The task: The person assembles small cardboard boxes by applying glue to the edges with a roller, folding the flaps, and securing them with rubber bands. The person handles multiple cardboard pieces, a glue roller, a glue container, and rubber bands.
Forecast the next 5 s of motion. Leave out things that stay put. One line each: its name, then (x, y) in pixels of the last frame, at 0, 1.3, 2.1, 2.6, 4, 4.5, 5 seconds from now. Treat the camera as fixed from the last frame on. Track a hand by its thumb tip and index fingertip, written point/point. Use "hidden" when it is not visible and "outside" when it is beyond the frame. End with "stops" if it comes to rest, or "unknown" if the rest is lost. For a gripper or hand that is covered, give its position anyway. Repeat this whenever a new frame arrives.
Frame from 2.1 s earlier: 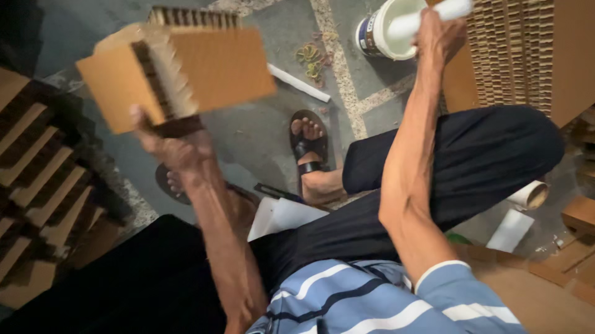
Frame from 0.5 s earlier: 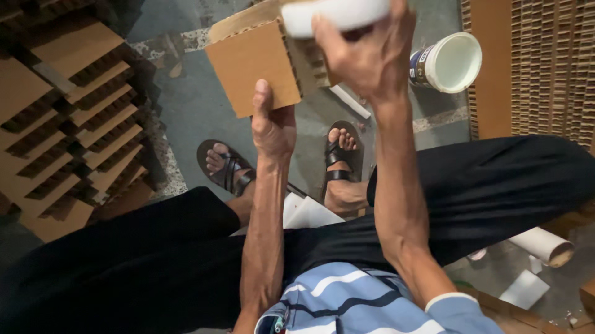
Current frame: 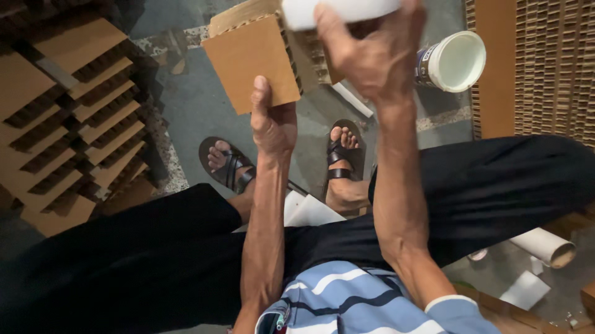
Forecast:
folding honeycomb cardboard piece: (271, 54) (255, 64) (266, 71) (260, 75) (265, 78) (263, 73) (261, 75)
thick white foam glue roller: (339, 9) hidden (469, 69) (290, 88) (269, 42) (266, 31) (264, 22)
left hand: (256, 84)/(265, 62) (239, 104)/(240, 100) (253, 108)/(240, 117) (249, 101)/(234, 114) (259, 109)/(246, 116) (259, 104)/(248, 110) (257, 104)/(246, 109)
right hand: (330, 24)/outside (501, 32)/(494, 54) (466, 58)/(462, 67) (283, 91)/(289, 79) (259, 48)/(268, 47) unknown

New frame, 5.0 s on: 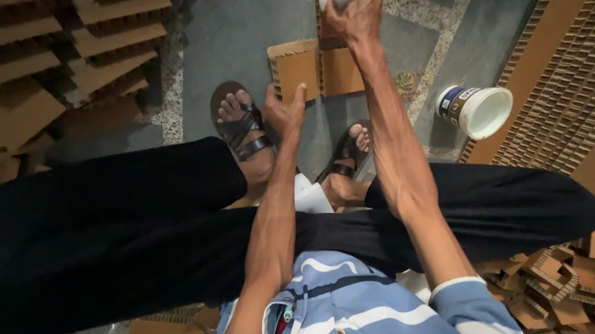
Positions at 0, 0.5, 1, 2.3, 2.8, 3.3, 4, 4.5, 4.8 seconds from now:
folding honeycomb cardboard piece: (321, 58) (318, 51) hidden (302, 48) stops
thick white foam glue roller: (335, 3) (391, 31) (348, 39) hidden (361, 69) (348, 65) (372, 59) (346, 48) (355, 89)
left hand: (302, 84)/(286, 83) (282, 67)/(264, 57) unknown
right hand: (329, 6)/outside (365, 22)/(368, 19) (329, 38)/(337, 24) unknown

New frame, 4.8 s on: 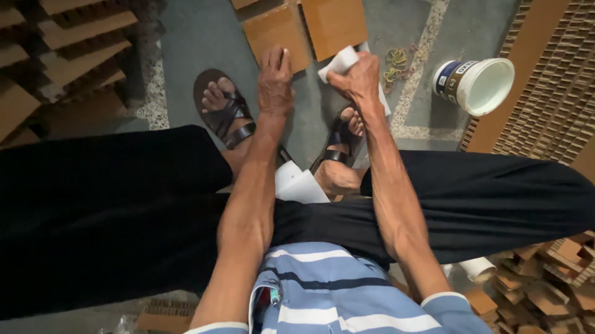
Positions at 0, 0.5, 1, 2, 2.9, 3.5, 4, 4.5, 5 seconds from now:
folding honeycomb cardboard piece: (290, 26) (282, 20) (292, 21) (280, 17) (279, 27) (283, 26) (277, 23) (281, 16) (279, 18)
thick white foam glue roller: (338, 63) (444, 55) (412, 101) (416, 106) stops
left hand: (283, 79)/(286, 51) (283, 76)/(285, 54) (286, 75)/(290, 55) (278, 78)/(281, 51) (279, 68)/(281, 48) (278, 70)/(282, 47) (280, 65)/(282, 50) unknown
right hand: (331, 64)/(344, 59) (413, 66)/(446, 44) (396, 101)/(402, 101) (345, 11)/outside (316, 26)/(336, 17) (318, 28)/(332, 28) (304, 29)/(315, 16) (301, 26)/(313, 9) (303, 23)/(314, 4)

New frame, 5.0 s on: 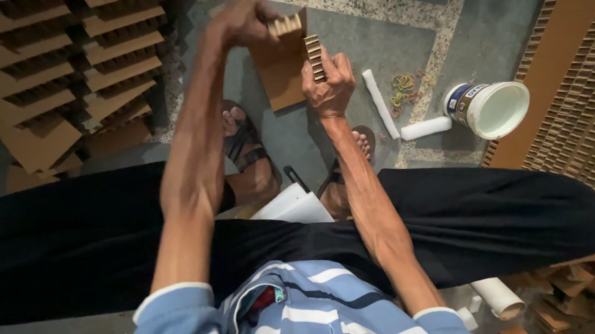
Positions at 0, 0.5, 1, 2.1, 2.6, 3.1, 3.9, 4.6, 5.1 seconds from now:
folding honeycomb cardboard piece: (288, 60) (290, 67) (297, 69) (311, 74) (319, 65) (317, 67) (315, 70) (314, 70) (311, 67)
left hand: (274, 40)/(281, 18) (287, 55)/(308, 32) (315, 61)/(311, 32) (318, 61)/(314, 38) (326, 61)/(320, 33) (324, 60)/(319, 34) (325, 60)/(318, 34) (322, 58)/(316, 30) (325, 58)/(314, 30)
right hand: (308, 63)/(317, 46) (308, 64)/(318, 48) (313, 63)/(323, 40) (421, 15)/(426, 12) (408, 74)/(412, 67) (413, 70)/(414, 71) (393, 90)/(401, 87) (395, 99)/(389, 90) (397, 59)/(397, 54)

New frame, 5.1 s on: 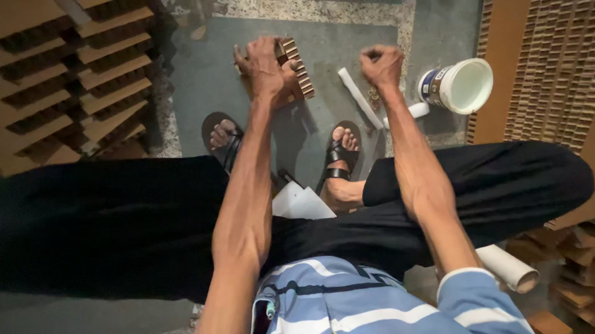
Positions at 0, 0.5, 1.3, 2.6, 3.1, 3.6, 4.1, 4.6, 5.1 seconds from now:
folding honeycomb cardboard piece: (284, 74) (279, 72) (279, 72) (273, 69) (276, 73) (263, 76) stops
thin rubber band: (369, 56) (291, 56) (297, 60) hidden hidden (266, 92) (266, 92) hidden hidden
left hand: (295, 63)/(280, 40) (294, 60)/(278, 35) (287, 57)/(278, 36) (277, 54)/(271, 32) (268, 57)/(249, 25) (208, 73)/(205, 67) (207, 74)/(197, 72) (283, 90)/(263, 81) (305, 78)/(262, 63)
right hand: (363, 53)/(363, 49) (292, 50)/(292, 48) (311, 45)/(309, 58) (283, 54)/(275, 26) (278, 48)/(277, 25) (271, 74)/(275, 32) (270, 73)/(274, 34) (271, 70)/(278, 33) (274, 63)/(284, 33)

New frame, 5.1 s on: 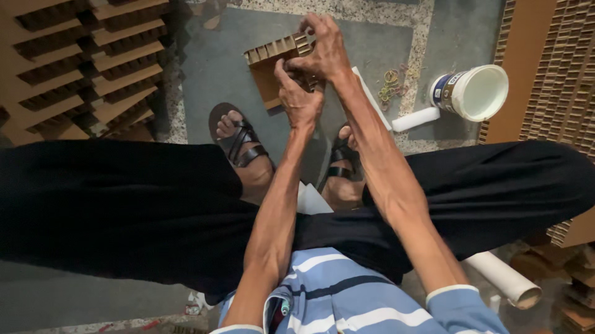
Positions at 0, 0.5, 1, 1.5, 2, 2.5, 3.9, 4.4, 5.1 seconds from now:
folding honeycomb cardboard piece: (281, 71) (282, 71) (282, 69) (284, 68) (287, 65) (298, 58) (265, 51) stops
thin white foam strip: (373, 100) (373, 100) (373, 100) (373, 100) (373, 100) (388, 100) (309, 82) (308, 80) (350, 77)
left hand: (321, 77)/(280, 58) (322, 76)/(281, 56) (320, 80)/(282, 54) (322, 77)/(280, 53) (324, 81)/(303, 64) (285, 70)/(278, 53) (261, 69)/(228, 52) (265, 66)/(229, 48) (245, 53)/(251, 58)
right hand: (292, 58)/(304, 29) (293, 59)/(305, 32) (285, 58)/(307, 31) (295, 59)/(308, 29) (386, 82)/(394, 77) (363, 96)/(372, 85) (309, 71)/(305, 63) (305, 74)/(303, 65) (334, 51)/(348, 30)

